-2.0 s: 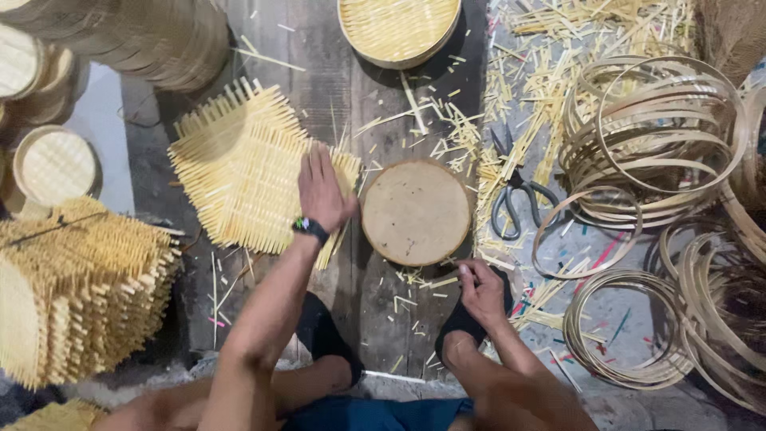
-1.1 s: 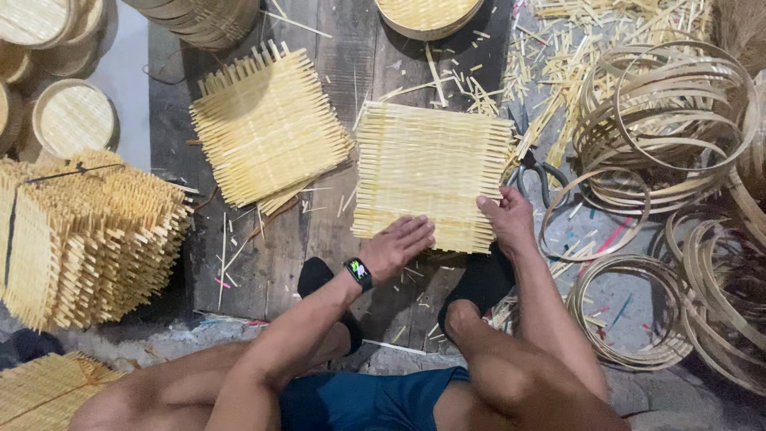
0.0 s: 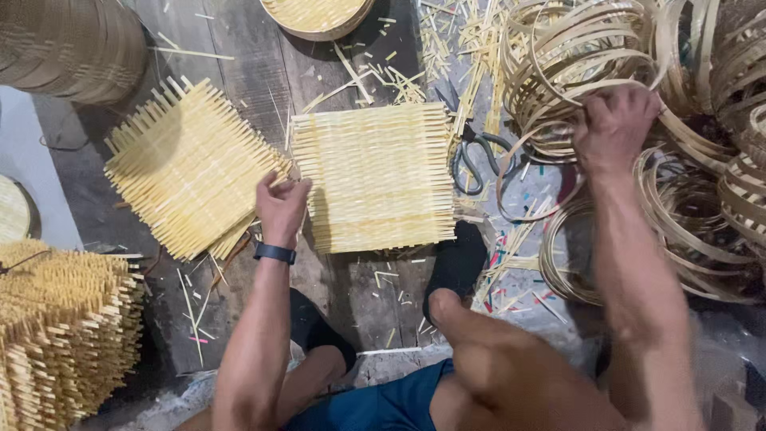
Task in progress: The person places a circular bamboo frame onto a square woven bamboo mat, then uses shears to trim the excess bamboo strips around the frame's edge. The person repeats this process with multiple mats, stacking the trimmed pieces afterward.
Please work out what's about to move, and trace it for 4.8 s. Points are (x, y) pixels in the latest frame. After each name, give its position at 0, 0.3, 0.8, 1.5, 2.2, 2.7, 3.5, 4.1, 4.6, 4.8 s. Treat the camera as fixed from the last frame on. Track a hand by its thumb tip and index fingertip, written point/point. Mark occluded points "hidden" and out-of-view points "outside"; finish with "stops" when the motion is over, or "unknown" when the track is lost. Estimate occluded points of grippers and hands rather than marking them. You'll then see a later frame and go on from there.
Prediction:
circular bamboo hoop: (598, 48) (588, 75) (430, 259) (390, 287) (367, 230) (371, 180) (379, 181) (383, 180) (376, 191) (381, 185)
left hand: (308, 181)/(276, 173) (322, 148)/(304, 124) (297, 171)/(375, 173) (334, 151)/(385, 198) (314, 156)/(317, 176) (310, 142)/(312, 150) (327, 166)/(323, 166) (331, 166)/(325, 168) (337, 156)/(327, 145) (369, 130)/(368, 124)
right hand: (581, 116)/(589, 112) (546, 127)/(545, 127) (458, 169)/(450, 151) (355, 213)/(353, 184) (445, 147)/(449, 189) (438, 165)/(440, 155) (442, 165)/(445, 158) (446, 164)/(451, 159) (404, 198)/(420, 153) (365, 243)/(367, 191)

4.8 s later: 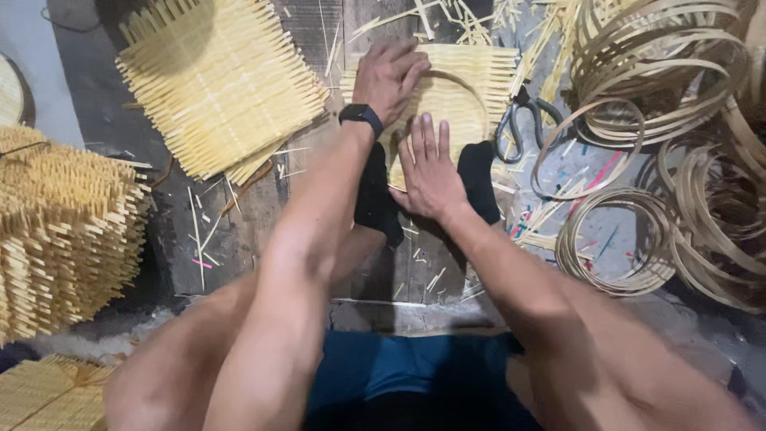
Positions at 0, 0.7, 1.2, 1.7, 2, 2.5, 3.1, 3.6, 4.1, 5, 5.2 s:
square woven bamboo mat: (433, 117) (434, 123) (422, 128) (440, 132) (427, 129) (432, 128) (428, 158) (417, 144) (423, 135) (431, 130) (427, 129)
circular bamboo hoop: (433, 129) (433, 128) (418, 131) (431, 132) (420, 130) (427, 124) (422, 147) (416, 142) (424, 135) stops
metal shears: (521, 105) (521, 105) (521, 105) (521, 105) (521, 105) (521, 105) (521, 105) (521, 105) (521, 105) (523, 127) (523, 133)
left hand: (423, 65)/(422, 59) (426, 53)/(426, 60) (425, 55)/(406, 73) (412, 55)/(397, 38) (378, 95)/(371, 100) (384, 100)/(375, 99) (393, 202)/(402, 190) (334, 164)/(336, 148) (363, 154)/(360, 137) (459, 147)/(426, 101) (458, 147)/(425, 99)
right hand: (392, 193)/(404, 137) (458, 69)/(455, 63) (467, 72)/(462, 93) (422, 52)/(426, 57) (394, 68)/(432, 81) (506, 67)/(520, 62) (457, 177)/(478, 127) (386, 154)/(428, 89) (404, 151)/(436, 84) (501, 162)/(502, 152) (495, 167)/(501, 171)

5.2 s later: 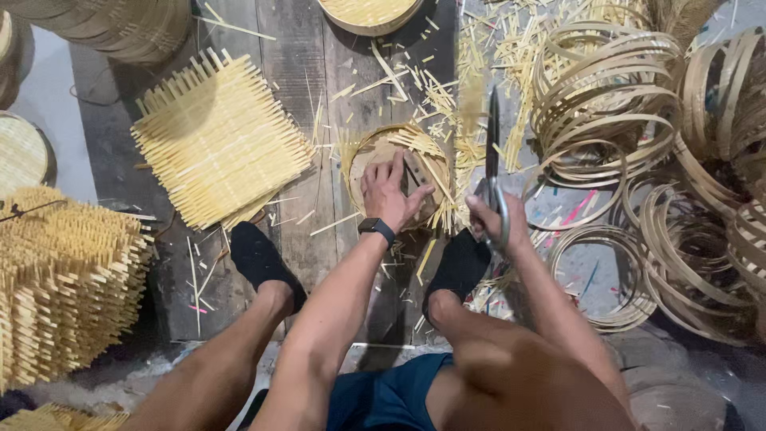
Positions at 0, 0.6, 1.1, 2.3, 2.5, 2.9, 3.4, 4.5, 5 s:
metal shears: (492, 174) (494, 192) (466, 167) (478, 167) (481, 174) (480, 179) (476, 173) (471, 174) (464, 168)
left hand: (431, 190)/(399, 149) (432, 189)/(398, 153) (429, 188)/(395, 152) (412, 210)/(403, 145) (407, 214)/(414, 149) (404, 219)/(424, 157) (422, 219)/(417, 155) (422, 216)/(419, 167) (434, 203)/(389, 159)
right hand: (468, 206)/(475, 209) (486, 212)/(509, 192) (476, 183)/(496, 173) (485, 185)/(503, 177) (490, 183)/(499, 175) (487, 186)/(501, 178) (493, 181)/(500, 171) (481, 188)/(499, 176) (472, 184)/(496, 169)

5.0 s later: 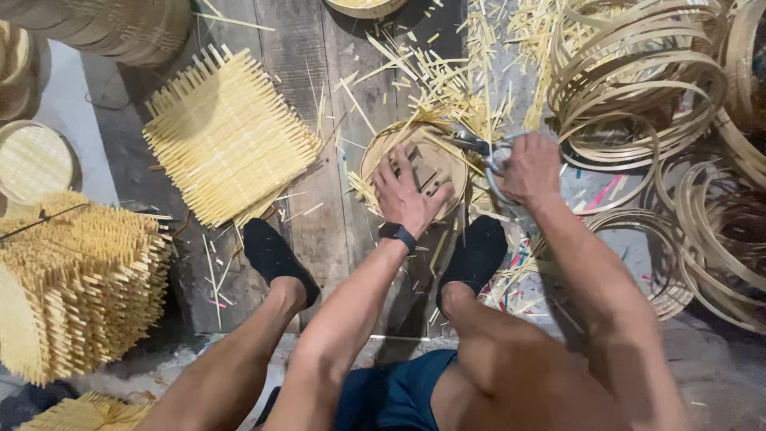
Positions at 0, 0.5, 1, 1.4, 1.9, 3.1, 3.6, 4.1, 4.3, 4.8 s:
square woven bamboo mat: (414, 171) (413, 168) (418, 175) (414, 177) (416, 186) (412, 186) (421, 194) stops
circular bamboo hoop: (414, 171) (413, 168) (418, 175) (414, 177) (416, 186) (412, 186) (421, 194) stops
round wooden mold: (415, 172) (414, 169) (418, 177) (415, 178) (417, 187) (412, 188) (421, 196) stops
metal shears: (483, 148) (476, 144) (485, 156) (499, 143) (497, 152) (507, 180) (501, 178) stops
left hand: (448, 189)/(399, 145) (445, 194)/(413, 138) (431, 216)/(440, 155) (415, 225)/(441, 167) (399, 232)/(447, 182) (403, 108)/(393, 87) (428, 147)/(426, 142) (427, 143)/(424, 139) (387, 165)/(380, 163) (379, 170)/(374, 167)
right hand: (493, 166)/(519, 148) (486, 165)/(512, 142) (501, 153)/(511, 144) (502, 162)/(518, 156) (491, 171)/(521, 165) (498, 201)/(531, 182) (464, 182)/(470, 178) (466, 181)/(471, 182) (465, 197)/(472, 199) (468, 192)/(468, 195)

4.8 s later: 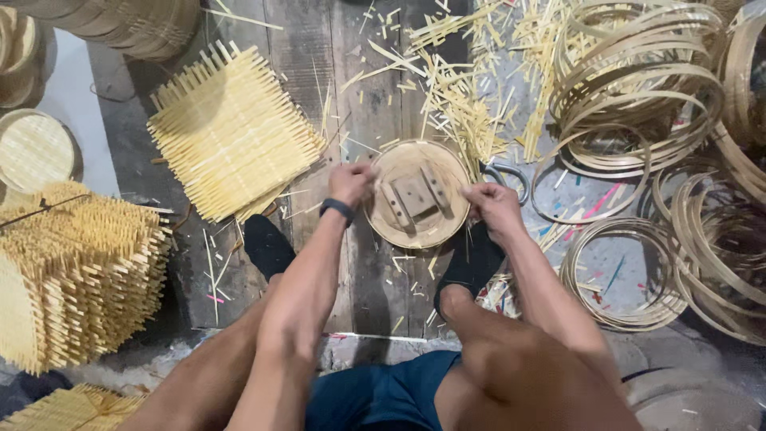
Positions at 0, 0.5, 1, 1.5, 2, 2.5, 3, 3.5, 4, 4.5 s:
square woven bamboo mat: (416, 194) (401, 171) (414, 161) (410, 155) (397, 179) hidden hidden hidden hidden hidden
circular bamboo hoop: (416, 194) (401, 171) (414, 161) (410, 155) (397, 179) hidden hidden hidden hidden hidden
round wooden mold: (416, 194) (401, 172) (422, 171) (421, 170) (479, 186) (465, 193) (400, 168) (387, 165) (388, 162) hidden
square woven bamboo mat: (236, 132) (236, 132) (236, 132) (236, 132) (236, 132) (236, 132) (236, 132) (227, 133) (190, 103) (386, 166)
left hand: (374, 168)/(369, 165) (390, 219)/(396, 217) (375, 203)/(373, 184) (395, 158)/(400, 144) (356, 196)/(347, 180) (391, 125)/(398, 126) (321, 164)/(308, 138) (269, 188)/(250, 167) (211, 144)/(207, 141) (380, 243)/(389, 226)
right hand: (462, 192)/(463, 194) (437, 204)/(443, 202) (432, 197)/(461, 159) (417, 197)/(455, 159) (497, 213)/(504, 168) (489, 218)/(482, 186) (460, 173)/(441, 172) (431, 193)/(424, 197) (445, 203)/(436, 209) (447, 172)/(446, 165)

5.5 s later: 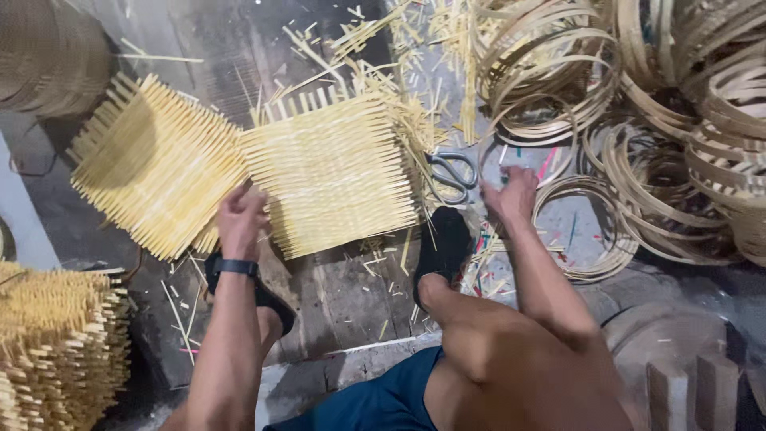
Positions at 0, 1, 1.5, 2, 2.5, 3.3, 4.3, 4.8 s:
circular bamboo hoop: (527, 144) (370, 391) (294, 412) (266, 273) (293, 293) (309, 187) (319, 176) (318, 175)
left hand: (263, 197)/(243, 190) (336, 193)/(355, 213) (263, 178)/(307, 229) (200, 176)/(229, 182) (252, 167)/(251, 200) (269, 165)/(263, 158) (283, 171)/(279, 171) (283, 172)/(280, 173)
right hand: (486, 183)/(506, 170) (359, 230)/(353, 212) (309, 231)/(314, 236) (401, 102)/(388, 141) (375, 136)/(399, 173) (385, 135)/(391, 132) (390, 143)/(393, 134) (392, 142)/(396, 136)

